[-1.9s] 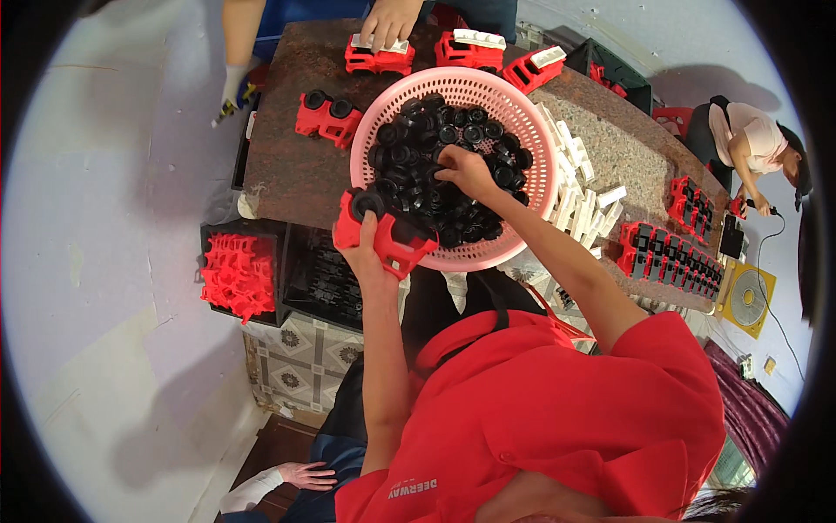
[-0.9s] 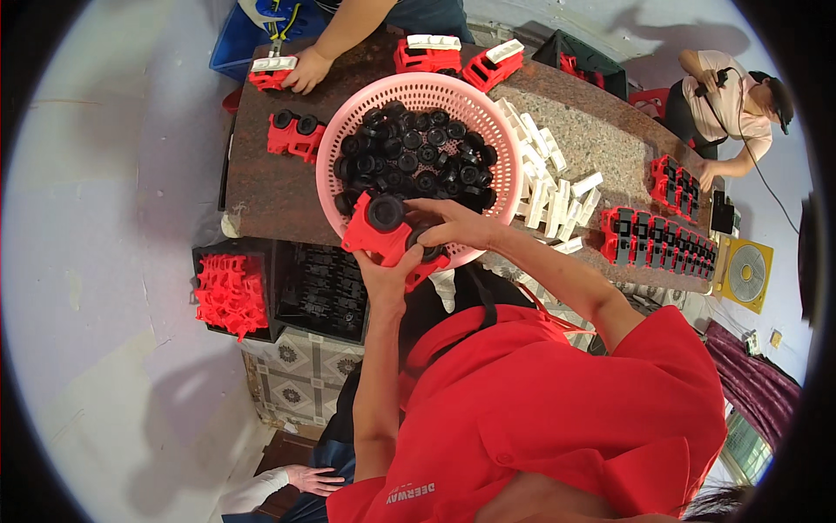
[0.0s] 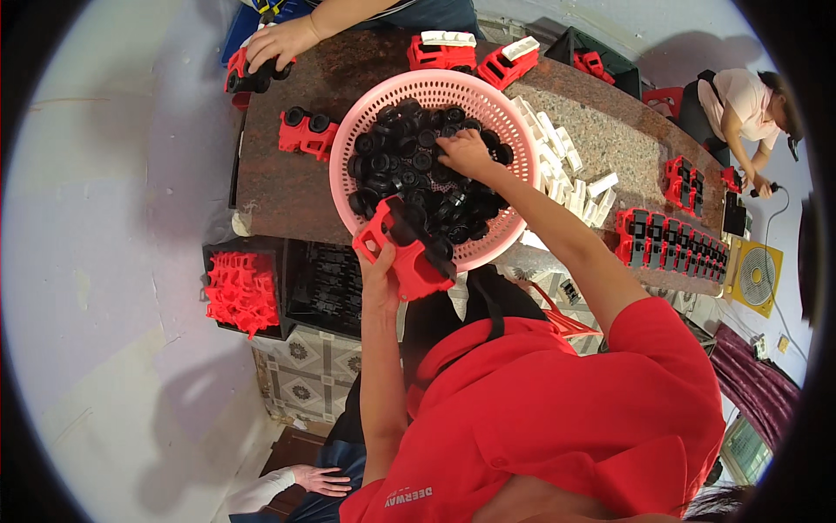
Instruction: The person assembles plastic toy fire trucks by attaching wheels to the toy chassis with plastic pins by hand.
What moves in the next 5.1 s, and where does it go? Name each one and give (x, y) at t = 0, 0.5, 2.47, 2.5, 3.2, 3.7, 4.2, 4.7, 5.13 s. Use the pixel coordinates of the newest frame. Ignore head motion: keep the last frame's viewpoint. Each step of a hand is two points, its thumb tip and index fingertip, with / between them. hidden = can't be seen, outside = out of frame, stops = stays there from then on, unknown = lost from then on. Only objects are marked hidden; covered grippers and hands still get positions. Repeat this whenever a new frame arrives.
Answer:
red toy fire truck: (405, 248) (410, 243) (398, 223) (399, 222) (400, 218) (304, 234) (306, 180) (345, 176) (345, 176)
black toy wheel: (441, 146) (420, 219) (384, 190) (385, 189) (394, 189) (286, 209) hidden hidden hidden
black toy wheel: hidden hidden (466, 157) (461, 162) (429, 224) (322, 227) hidden hidden hidden
left hand: (391, 246)/(371, 219) (406, 231)/(370, 214) (383, 198)/(370, 189) (383, 196)/(370, 187) (392, 206)/(351, 191) (309, 238)/(284, 227) (290, 165)/(281, 195) (251, 100)/(257, 137) (271, 36)/(279, 69)
right hand: (442, 164)/(439, 142) (418, 220)/(415, 204) (469, 161)/(473, 149) (468, 162)/(471, 149) (428, 220)/(419, 183) (358, 260)/(355, 207) (513, 261)/(513, 247) (526, 256)/(525, 247) (513, 288)/(514, 282)

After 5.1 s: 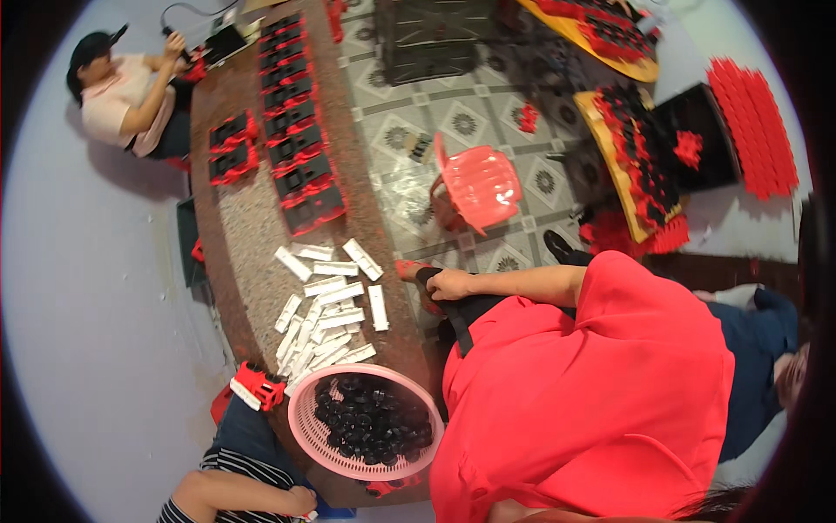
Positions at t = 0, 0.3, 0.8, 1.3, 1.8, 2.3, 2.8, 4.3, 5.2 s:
red plastic chair: (475, 186) (481, 185) (493, 177) (569, 163) (558, 164) stops
row of five red and black truck chassis: (283, 58) (283, 58) (283, 58) (283, 58) (283, 58) (283, 58) (283, 58) (253, 86) (237, 104)
left hand: (327, 522)/(345, 508) (313, 515)/(336, 507) (277, 445)/(289, 427) (408, 320)/(397, 316) (390, 187)/(378, 181) (378, 146)/(368, 140) (359, 62)/(322, 66) (285, 77)/(255, 80) (276, 105)/(244, 127)
right hand: (434, 299)/(429, 293) (466, 234)/(465, 243) (515, 211)/(517, 210) (570, 196)/(570, 195) (554, 200)/(561, 201) (526, 162)/(526, 161) (377, 55)/(370, 39) (281, 65)/(255, 61) (268, 87)/(241, 80)

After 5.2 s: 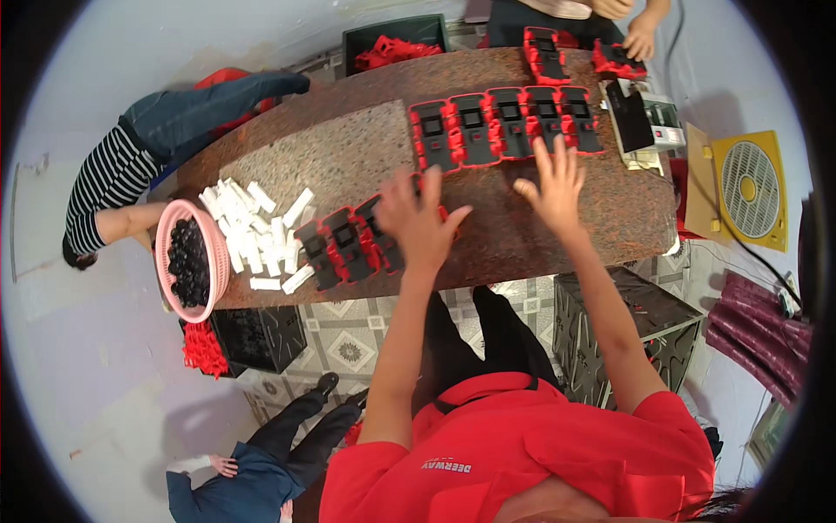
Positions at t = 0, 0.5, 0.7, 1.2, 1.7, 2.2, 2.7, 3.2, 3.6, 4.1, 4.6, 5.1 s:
row of four red and black truck chassis: (359, 239) (342, 221) (336, 202) (330, 164) (337, 160) (344, 148) (351, 157) stops
white toy ladder: (298, 207) (298, 207) (298, 207) (298, 207) (291, 181) (273, 186) hidden hidden hidden hidden hidden hidden
red and black truck chassis: hidden hidden hidden hidden hidden hidden hidden (423, 509) (423, 509) (425, 502) (433, 490) (436, 493)
red truck body with loose black base: hidden hidden hidden hidden hidden hidden hidden (397, 504) (397, 504) (397, 504) (400, 494) (398, 486)
left hand: (461, 209)/(425, 170) (364, 270)/(328, 248) (362, 245)/(325, 227) (347, 207)/(316, 179) (282, 192)/(279, 178) (331, 193)/(300, 168) (418, 232)/(409, 190) (517, 404)/(546, 389) (451, 467)/(474, 466) (413, 481)/(431, 462) (428, 476)/(443, 458) (431, 475)/(444, 460)
right hand: (513, 184)/(533, 143) (390, 255)/(371, 217) (387, 226)/(362, 187) (382, 192)/(366, 150) (374, 189)/(372, 143) (433, 165)/(492, 147) (464, 313)/(484, 309) (459, 412)/(464, 411) (416, 468)/(413, 482) (412, 473)/(418, 489) (418, 474)/(427, 485) (421, 475)/(426, 484)

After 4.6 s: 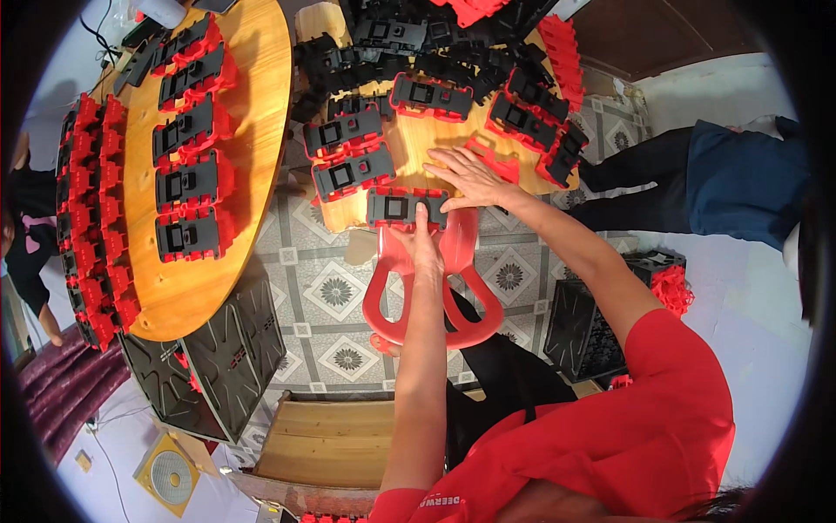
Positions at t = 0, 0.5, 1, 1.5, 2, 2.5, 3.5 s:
red and black truck chassis: (406, 209) (399, 222) (371, 212) (354, 255) (396, 510) (362, 522) hidden
pair of red and black truck chassis: (347, 152) (347, 152) (355, 150) (351, 180) (355, 466) (325, 501) hidden
left hand: (421, 205)/(392, 213) (412, 218)/(389, 225) (386, 203)/(360, 219) (386, 231)/(355, 236) (402, 475)/(397, 471) (351, 510)/(355, 503) (471, 286)/(448, 273)
right hand: (441, 207)/(427, 163) (437, 189)/(427, 158) (369, 142)/(359, 97) (384, 170)/(366, 135) (361, 453)/(329, 454) (322, 497)/(300, 490) (532, 173)/(538, 154)

